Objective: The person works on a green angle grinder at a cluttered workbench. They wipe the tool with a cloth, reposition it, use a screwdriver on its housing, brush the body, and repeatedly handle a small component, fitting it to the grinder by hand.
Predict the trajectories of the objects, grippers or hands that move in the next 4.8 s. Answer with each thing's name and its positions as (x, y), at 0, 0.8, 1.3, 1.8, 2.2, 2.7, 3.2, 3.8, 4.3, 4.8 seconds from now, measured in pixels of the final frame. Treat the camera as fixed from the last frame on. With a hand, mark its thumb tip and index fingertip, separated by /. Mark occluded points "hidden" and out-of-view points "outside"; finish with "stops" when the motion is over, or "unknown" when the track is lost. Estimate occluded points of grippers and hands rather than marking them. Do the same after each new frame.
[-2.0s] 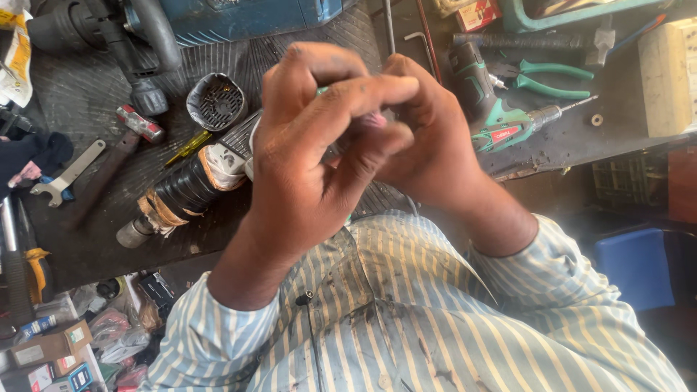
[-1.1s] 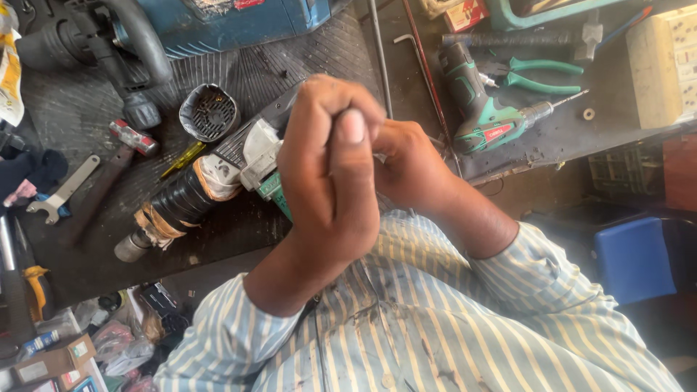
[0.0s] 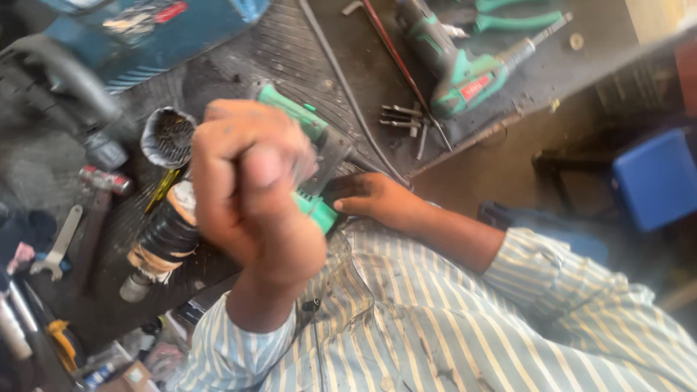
pink-handled screwdriver: hidden (202, 147) (257, 142) (345, 171) (304, 160) (333, 165) (326, 165) (317, 164) (329, 172) (325, 181)
left hand: (256, 134)/(289, 143) (110, 151)/(152, 146) (161, 120)/(186, 128) (299, 162)/(303, 175) (265, 147)/(279, 165) (292, 131)/(316, 138) (288, 175)/(299, 178) (316, 163)/(321, 178) (311, 149)/(321, 165) (320, 153)/(328, 172)
right hand: (338, 202)/(330, 188) (299, 177)/(307, 150) (311, 162)/(312, 143) (322, 171)/(322, 153) (331, 177)/(329, 165) (334, 177)/(331, 166) (339, 178)/(334, 166) (338, 181)/(333, 170) (340, 188)/(332, 169) (333, 200)/(327, 173)

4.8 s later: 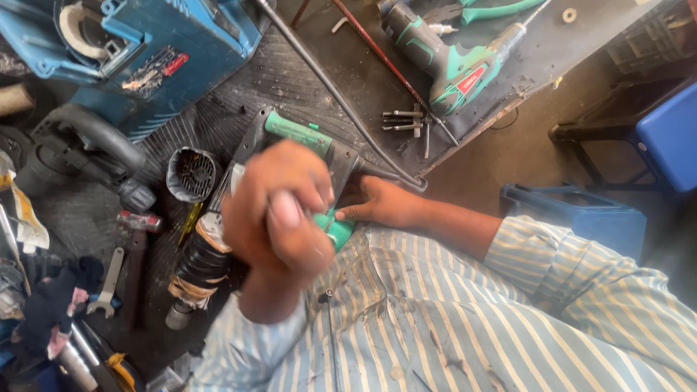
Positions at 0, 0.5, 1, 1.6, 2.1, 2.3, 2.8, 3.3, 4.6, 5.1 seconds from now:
pink-handled screwdriver: (305, 213) (307, 202) (277, 178) (242, 265) (244, 262) (243, 253) (300, 222) (306, 216) (298, 216) (285, 217)
left hand: (290, 185)/(310, 200) (298, 192)/(309, 177) (308, 179)/(300, 146) (226, 320)/(233, 234) (227, 312)/(233, 233) (224, 302)/(223, 223) (263, 233)/(278, 207) (282, 232)/(297, 218) (287, 226)/(297, 204) (321, 229)/(328, 217)
right hand: (338, 216)/(328, 187) (336, 198)/(353, 198) (335, 193)/(357, 197) (335, 190)/(367, 197) (334, 192)/(359, 197) (332, 193)/(356, 194) (331, 191)/(358, 193) (330, 190)/(351, 193) (338, 191)/(360, 191) (346, 209)/(328, 202)

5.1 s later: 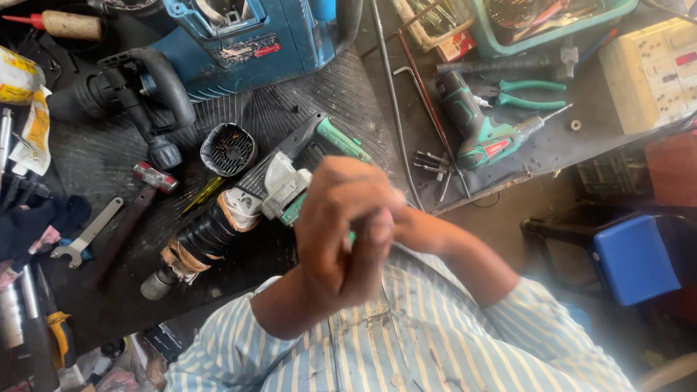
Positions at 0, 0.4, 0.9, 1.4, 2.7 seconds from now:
left hand: (389, 229)/(388, 222) (396, 231)/(396, 216) (360, 213)/(363, 202) (353, 212)/(354, 203) (355, 208)/(349, 205)
right hand: (369, 229)/(350, 219) (470, 308)/(437, 268) (369, 241)/(363, 207) (356, 203)/(354, 193) (428, 266)/(397, 251)

